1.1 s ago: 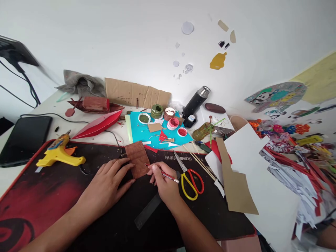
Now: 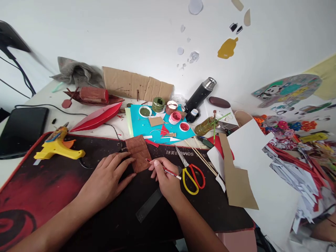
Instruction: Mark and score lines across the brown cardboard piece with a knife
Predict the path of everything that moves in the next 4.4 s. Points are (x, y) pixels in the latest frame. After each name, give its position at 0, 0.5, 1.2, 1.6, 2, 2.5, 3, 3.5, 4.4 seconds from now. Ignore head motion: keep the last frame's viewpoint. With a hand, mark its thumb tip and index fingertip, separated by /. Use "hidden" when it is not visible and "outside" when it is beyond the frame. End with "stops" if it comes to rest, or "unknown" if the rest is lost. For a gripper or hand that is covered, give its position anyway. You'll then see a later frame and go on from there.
red pencil: (164, 169) (163, 168) (160, 171) (157, 172) (156, 172) (157, 171) (167, 166) stops
right hand: (156, 160)/(149, 164) (154, 160)/(148, 165) (150, 165)/(145, 166) (146, 167)/(140, 169) (146, 167)/(140, 168) (147, 165)/(142, 168) (159, 157)/(154, 159) (156, 160)/(152, 157) (157, 159)/(151, 162)

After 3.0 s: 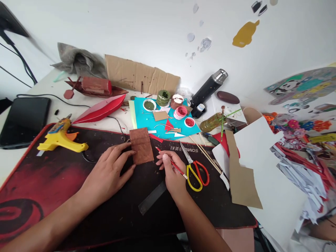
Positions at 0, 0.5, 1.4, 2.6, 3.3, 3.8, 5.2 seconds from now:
red pencil: (171, 162) (168, 162) (170, 164) (169, 166) (170, 165) (173, 166) (165, 174)
clear plastic ruler: (160, 190) (160, 190) (160, 190) (160, 190) (160, 190) (158, 184) (149, 170)
left hand: (133, 163)/(135, 153) (132, 164)/(136, 154) (133, 164)/(136, 154) (132, 162)/(134, 155) (139, 176)/(137, 174) (142, 194)/(145, 187) (135, 174)/(134, 173)
right hand: (164, 153)/(158, 154) (160, 156)/(156, 152) (161, 155)/(155, 158) (160, 156)/(153, 162) (161, 155)/(155, 160) (167, 156)/(159, 161) (151, 174)/(149, 165)

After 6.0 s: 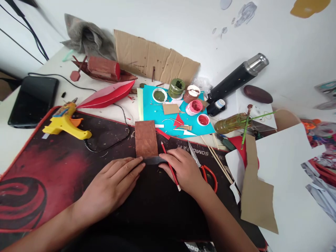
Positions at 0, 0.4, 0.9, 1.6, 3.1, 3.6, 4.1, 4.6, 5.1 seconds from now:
clear plastic ruler: (156, 160) (157, 158) (155, 157) stops

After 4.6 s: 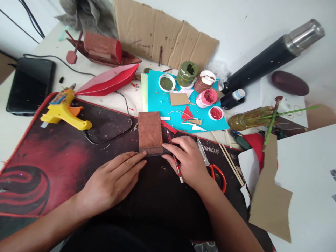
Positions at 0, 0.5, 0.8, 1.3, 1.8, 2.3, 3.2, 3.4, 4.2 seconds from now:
red pencil: (174, 157) (175, 157) (182, 158) (190, 158) stops
clear plastic ruler: (159, 150) (159, 151) (165, 151) (173, 150) stops
left hand: (136, 170)/(146, 162) (135, 171)/(147, 162) (140, 173)/(153, 165) (151, 172)/(162, 163) stops
right hand: (164, 153)/(162, 145) (164, 153)/(162, 146) (170, 154)/(168, 146) (178, 153)/(176, 146) stops

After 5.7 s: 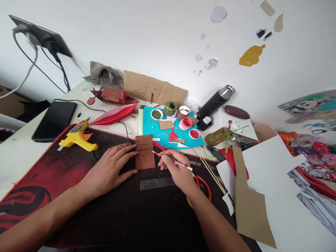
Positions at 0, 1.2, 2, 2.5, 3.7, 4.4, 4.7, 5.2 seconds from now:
red pencil: (173, 160) (169, 160) (170, 160) (170, 160) (169, 160) (163, 164) (161, 164) (161, 163)
right hand: (162, 154)/(158, 158) (159, 152)/(155, 160) (160, 152)/(157, 162) (159, 153)/(156, 163) (159, 153)/(156, 162) (154, 160)/(149, 164) (153, 157)/(146, 163) (153, 156)/(147, 164)

